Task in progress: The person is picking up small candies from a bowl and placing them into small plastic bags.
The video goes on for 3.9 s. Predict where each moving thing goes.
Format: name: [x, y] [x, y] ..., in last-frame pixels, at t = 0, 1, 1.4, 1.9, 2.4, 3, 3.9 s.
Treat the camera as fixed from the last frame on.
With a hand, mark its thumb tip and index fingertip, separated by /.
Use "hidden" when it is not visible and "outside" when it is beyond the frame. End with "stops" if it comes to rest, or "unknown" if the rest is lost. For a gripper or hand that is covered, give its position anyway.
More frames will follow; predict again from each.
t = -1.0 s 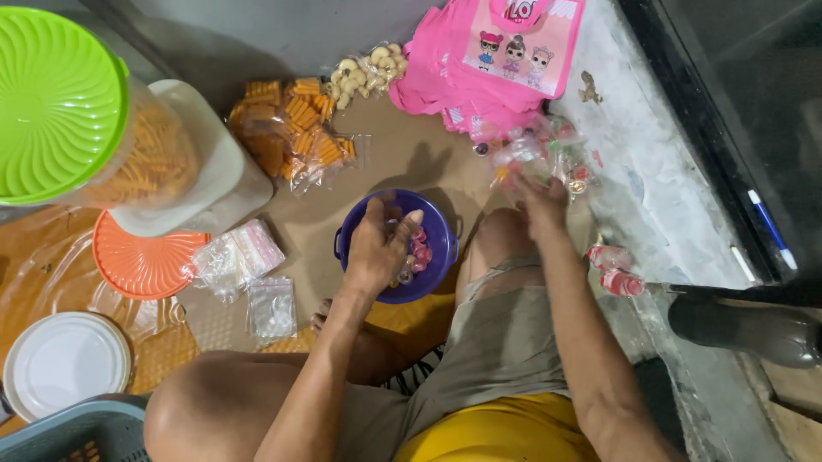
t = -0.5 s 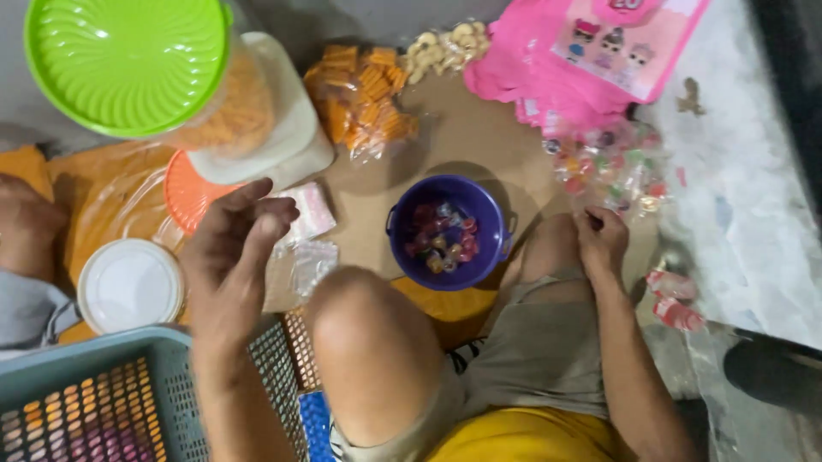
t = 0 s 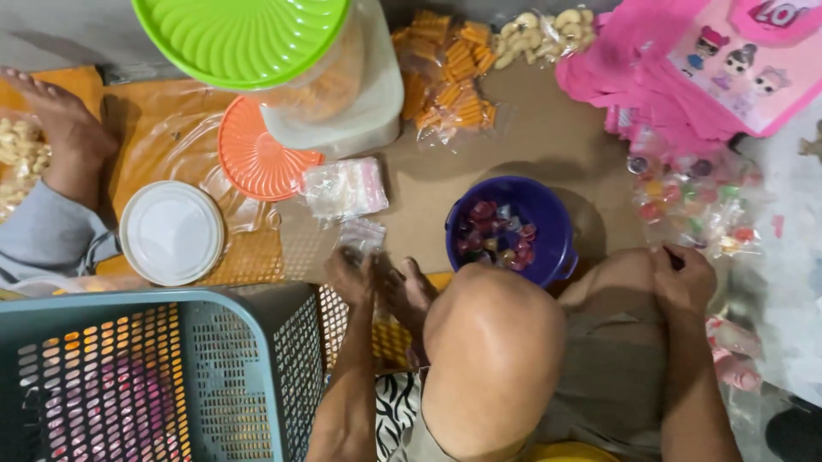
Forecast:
small clear plastic bag: [361, 239] [355, 232] [532, 201] [572, 180] [487, 177] [471, 175] [489, 171]
orange jelly candy: hidden hidden hidden hidden hidden [506, 243] [523, 187]
left hand: [370, 250]/[357, 255] [347, 240]/[346, 238] [512, 226]/[528, 222] [621, 245]/[603, 208] [511, 185]/[496, 200] [486, 180]/[478, 197] [534, 198]/[516, 187]
right hand: [658, 249]/[666, 246] [618, 234]/[615, 230] [578, 230]/[588, 173] [621, 222]/[636, 209] [479, 265]/[469, 257] [521, 235]/[513, 228] [526, 200]/[533, 194]

